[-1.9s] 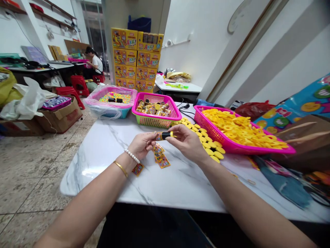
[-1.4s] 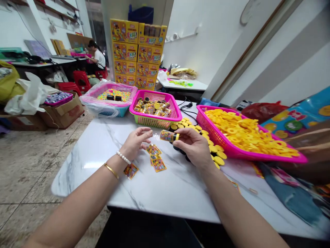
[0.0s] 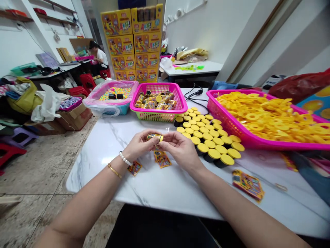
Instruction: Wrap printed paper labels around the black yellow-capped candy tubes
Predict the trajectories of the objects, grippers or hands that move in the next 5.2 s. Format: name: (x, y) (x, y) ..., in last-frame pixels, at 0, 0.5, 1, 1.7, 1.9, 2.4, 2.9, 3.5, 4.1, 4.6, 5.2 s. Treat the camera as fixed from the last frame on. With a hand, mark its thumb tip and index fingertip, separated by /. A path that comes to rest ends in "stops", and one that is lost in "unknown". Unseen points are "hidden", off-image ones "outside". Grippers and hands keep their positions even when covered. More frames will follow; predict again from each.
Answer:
black tube with yellow cap: (156, 138) (158, 141) (156, 141) (154, 149) (156, 144) (153, 123) hidden hidden hidden hidden hidden
printed label sleeve: (154, 138) (157, 141) (154, 140) (153, 148) (155, 144) (151, 123) hidden hidden hidden hidden hidden
printed label sleeve: (135, 167) (135, 167) (135, 167) (135, 167) (135, 167) (135, 167) (135, 167) (134, 166) (153, 147) (154, 150) (153, 146)
left hand: (162, 138)/(162, 135) (165, 146)/(165, 142) (155, 131)/(157, 142) (157, 133)/(156, 148) (156, 136)/(156, 140) (151, 129)/(152, 135) (154, 132)/(153, 138) (132, 165)/(134, 161) (153, 151)/(156, 141) (151, 148)/(150, 142) (148, 138)/(151, 145)
right hand: (158, 143)/(162, 138) (162, 144)/(165, 145) (158, 146)/(158, 138) (156, 151)/(159, 148) (158, 144)/(160, 135) (152, 126)/(155, 117) (191, 146)/(197, 142) (192, 155)/(190, 149) (146, 154)/(150, 155) (152, 144)/(156, 148) (155, 138)/(158, 148)

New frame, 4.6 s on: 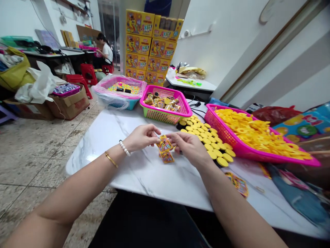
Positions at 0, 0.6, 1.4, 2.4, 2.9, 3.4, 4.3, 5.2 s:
printed label sleeve: (164, 143) (166, 139) (164, 135) (158, 136) (159, 136) (160, 136) (168, 134) (158, 138)
black tube with yellow cap: hidden hidden hidden (177, 137) (170, 136) (170, 137) (171, 134) (161, 140)
left hand: (163, 141)/(161, 136) (165, 130)/(164, 137) (164, 137)/(162, 139) (157, 134)/(159, 135) (159, 135)/(161, 135) (159, 134)/(159, 134) (163, 132)/(160, 132) (168, 142)/(165, 139)
right hand: (167, 136)/(166, 142) (171, 131)/(168, 142) (162, 139)/(161, 144) (178, 140)/(180, 132) (171, 137)/(177, 136) (170, 137)/(176, 139) (171, 140)/(178, 134) (163, 143)/(164, 145)

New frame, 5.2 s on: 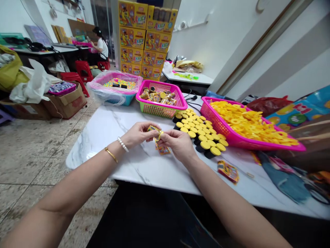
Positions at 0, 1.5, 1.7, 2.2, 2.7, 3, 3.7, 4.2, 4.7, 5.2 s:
printed label sleeve: (154, 131) (157, 137) (154, 137) (171, 118) hidden hidden hidden hidden hidden hidden
black tube with yellow cap: (157, 133) (159, 138) (155, 138) (168, 119) hidden hidden hidden hidden hidden hidden
printed label sleeve: hidden hidden hidden hidden (160, 144) (160, 143) (157, 138) (161, 136) stops
left hand: (163, 134)/(161, 132) (160, 127)/(157, 138) (158, 124)/(156, 139) (156, 121)/(158, 136) (158, 136)/(154, 139) (160, 131)/(154, 139) (153, 140)/(157, 139) (156, 126)/(154, 131) (156, 131)/(156, 134) (160, 125)/(159, 131)
right hand: (159, 136)/(160, 138) (160, 139)/(160, 133) (157, 138)/(161, 136) (161, 116)/(164, 113) (164, 150)/(163, 149) (166, 144)/(166, 145) (159, 139)/(159, 143) (166, 132)/(166, 142) (166, 129)/(167, 135) (168, 126)/(166, 136)

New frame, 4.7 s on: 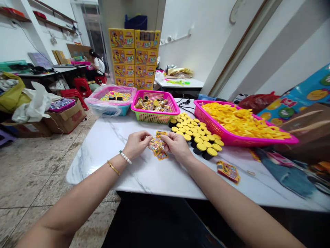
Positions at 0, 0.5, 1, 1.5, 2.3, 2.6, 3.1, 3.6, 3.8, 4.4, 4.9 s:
printed label sleeve: (157, 144) (157, 142) (157, 142) (156, 140) (153, 139) (151, 139) (151, 138) (151, 137) (151, 138) (151, 139) (152, 144)
black tube with yellow cap: hidden hidden hidden hidden (188, 136) (163, 136) (159, 138) (160, 138) (158, 140) (159, 139) (155, 143)
left hand: (152, 138)/(152, 141) (153, 132)/(154, 138) (153, 134)/(152, 137) (157, 138)/(154, 139) (152, 138)/(154, 139) (150, 136)/(151, 136) (149, 134)/(150, 136) (149, 135)/(149, 136) (149, 134)/(149, 136) (154, 134)/(153, 132) (158, 143)/(157, 147)
right hand: (161, 135)/(163, 141) (161, 132)/(161, 141) (161, 133)/(162, 144) (157, 136)/(159, 147) (184, 136)/(187, 130) (166, 136)/(165, 132) (159, 139)/(162, 136) (164, 135)/(164, 134) (158, 138)/(162, 139) (161, 142)/(164, 136) (156, 148)/(156, 140)

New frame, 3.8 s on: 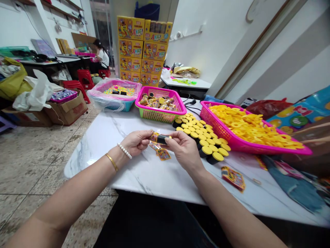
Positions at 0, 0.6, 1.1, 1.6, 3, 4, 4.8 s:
printed label sleeve: (154, 137) (155, 138) (156, 143) (156, 140) (156, 148) (159, 141) hidden
black tube with yellow cap: (163, 140) (164, 139) (160, 143) (159, 142) (157, 148) (161, 141) hidden
left hand: (152, 132)/(152, 135) (159, 133)/(157, 131) (163, 142)/(161, 147) (164, 144)/(159, 144) (161, 134)/(158, 146) (162, 134)/(155, 142) (158, 141)/(157, 143)
right hand: (164, 137)/(167, 138) (166, 142)/(170, 135) (160, 147)/(161, 140) (160, 148)/(160, 143) (160, 149)/(162, 147) (156, 146)/(158, 140) (181, 131)/(181, 129)

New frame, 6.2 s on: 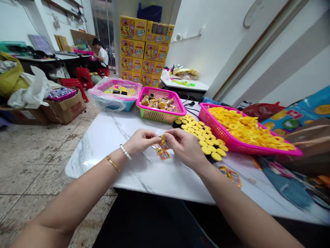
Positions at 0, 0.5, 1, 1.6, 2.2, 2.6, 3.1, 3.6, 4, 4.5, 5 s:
printed label sleeve: (162, 141) (162, 139) (161, 140) (160, 136) (152, 133) (152, 133) (157, 136) (157, 138) (157, 139) (159, 142) (159, 142)
black tube with yellow cap: hidden hidden hidden (174, 135) (165, 132) (161, 133) (162, 136) (161, 138) (159, 139) (162, 143) (161, 143)
left hand: (166, 138)/(158, 143) (163, 132)/(159, 140) (165, 132)/(160, 139) (162, 137)/(158, 140) (150, 131)/(151, 131) (150, 128)/(150, 130) (158, 131)/(155, 130) (161, 138)/(160, 137) (162, 145)/(163, 136) (164, 137)/(159, 142) (161, 131)/(158, 143)
right hand: (164, 135)/(164, 137) (168, 128)/(173, 143) (167, 131)/(169, 145) (176, 142)/(178, 138) (170, 133)/(166, 129) (164, 131)/(164, 132) (162, 140)/(163, 133) (162, 143)/(163, 136) (161, 141)/(161, 140) (165, 144)/(165, 140) (166, 145)/(166, 141)

